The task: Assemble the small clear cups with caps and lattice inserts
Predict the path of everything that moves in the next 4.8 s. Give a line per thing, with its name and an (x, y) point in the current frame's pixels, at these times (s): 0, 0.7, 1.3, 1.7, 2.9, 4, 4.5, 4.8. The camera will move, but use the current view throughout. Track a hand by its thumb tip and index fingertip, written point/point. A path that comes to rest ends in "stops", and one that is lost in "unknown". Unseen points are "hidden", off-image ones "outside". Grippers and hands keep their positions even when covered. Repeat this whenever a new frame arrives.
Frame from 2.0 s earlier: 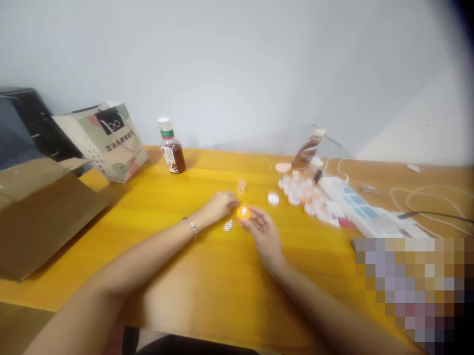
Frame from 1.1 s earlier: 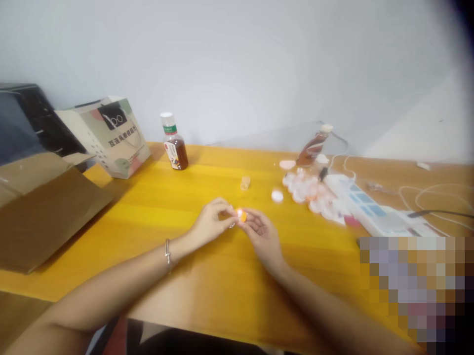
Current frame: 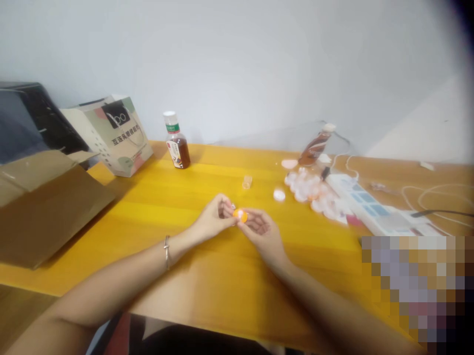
small orange translucent cup: (241, 216) (241, 216) (238, 221) (250, 208) (264, 203) (244, 216) stops
round white cap: (279, 195) (279, 195) (279, 195) (279, 195) (281, 196) (233, 214) (235, 214) (237, 217)
left hand: (241, 218)/(231, 209) (239, 217)/(235, 208) (238, 217)/(238, 215) (228, 208)/(234, 201) (280, 197)/(282, 193) (231, 214)/(235, 206) (233, 217)/(237, 207) (238, 222)/(240, 211)
right hand: (240, 222)/(245, 212) (240, 222)/(244, 212) (237, 227)/(239, 217) (249, 213)/(253, 205) (259, 208)/(270, 197) (240, 223)/(243, 210) (240, 224)/(242, 211) (239, 227)/(240, 212)

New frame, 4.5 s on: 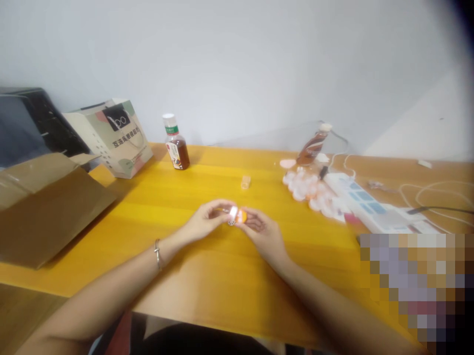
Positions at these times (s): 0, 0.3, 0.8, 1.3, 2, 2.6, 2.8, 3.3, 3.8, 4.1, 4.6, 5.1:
round white cap: (233, 213) (235, 215) (233, 220) (231, 220) (226, 230) (226, 240) stops
white lattice insert: (227, 207) (227, 207) (227, 207) (227, 207) (227, 207) (227, 207) (227, 207) (227, 210) (227, 213) (229, 215) stops
left hand: (231, 216)/(235, 206) (236, 221)/(238, 210) (231, 224)/(238, 215) (229, 224)/(239, 214) (229, 239)/(237, 228) (228, 251)/(234, 240) (229, 235)/(235, 221) (224, 214)/(228, 214) (229, 217)/(230, 208) (231, 218)/(233, 212) stops
right hand: (238, 223)/(240, 210) (237, 225)/(238, 211) (237, 228)/(235, 214) (234, 228)/(233, 215) (232, 231)/(235, 220) (247, 213)/(247, 214) (242, 223)/(232, 217) (238, 217)/(238, 223) (237, 217)/(237, 215) (236, 219)/(233, 217) stops

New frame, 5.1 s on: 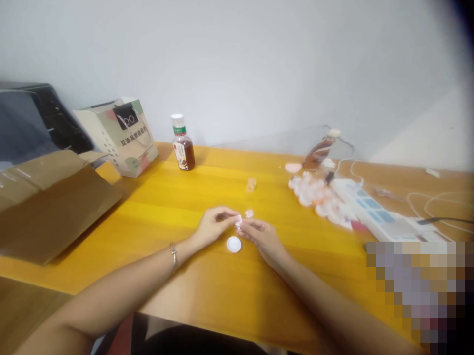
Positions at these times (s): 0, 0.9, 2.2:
white lattice insert: (238, 223) (259, 209) (244, 220)
white lattice insert: (238, 220) (259, 207) (244, 218)
left hand: (239, 219)/(240, 216) (246, 219)/(253, 211) (241, 216)/(244, 212)
right hand: (241, 223)/(239, 222) (259, 212)/(261, 209) (247, 220)/(246, 220)

